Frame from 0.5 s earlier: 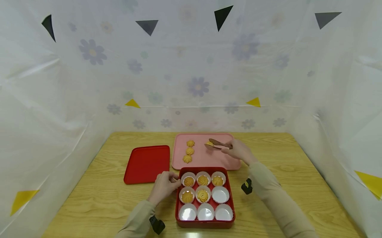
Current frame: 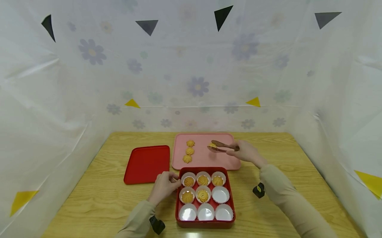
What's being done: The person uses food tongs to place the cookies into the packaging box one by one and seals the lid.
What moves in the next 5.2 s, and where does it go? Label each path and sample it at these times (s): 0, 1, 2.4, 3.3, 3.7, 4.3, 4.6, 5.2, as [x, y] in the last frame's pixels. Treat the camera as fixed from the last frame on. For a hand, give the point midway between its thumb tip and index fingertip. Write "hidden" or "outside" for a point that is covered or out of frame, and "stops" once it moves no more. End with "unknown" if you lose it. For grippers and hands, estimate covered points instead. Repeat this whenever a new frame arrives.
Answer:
brown food tongs: [224, 147] [235, 162] [231, 181] stops
golden flower-shaped cookie: [213, 145] [219, 163] [219, 189] [218, 192] [217, 193] [217, 195] stops
right hand: [229, 152] [241, 165] [240, 182] [236, 185] stops

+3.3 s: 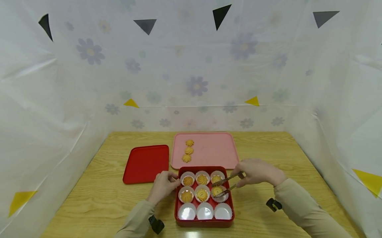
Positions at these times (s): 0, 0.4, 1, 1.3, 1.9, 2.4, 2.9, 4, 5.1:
brown food tongs: [229, 182] [228, 183] [228, 183] [229, 183] [228, 182] [226, 179] [221, 174] [213, 162] [206, 155]
right hand: [235, 184] [235, 185] [235, 184] [235, 184] [234, 183] [232, 180] [227, 176] [220, 168] [211, 158]

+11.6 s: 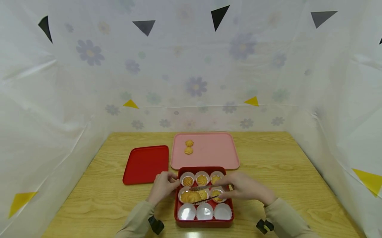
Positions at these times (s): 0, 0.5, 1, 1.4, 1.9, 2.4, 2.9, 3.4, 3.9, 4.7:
brown food tongs: [210, 192] [205, 197] [202, 202] stops
golden flower-shaped cookie: [193, 197] [191, 204] [188, 210] [187, 211] stops
right hand: [217, 194] [213, 198] [210, 202] stops

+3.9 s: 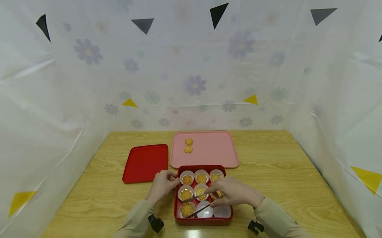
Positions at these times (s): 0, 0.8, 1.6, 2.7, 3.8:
brown food tongs: [200, 201] [200, 200] [208, 181] [212, 152] [198, 147]
right hand: [209, 201] [209, 201] [213, 183] [217, 156] [205, 152]

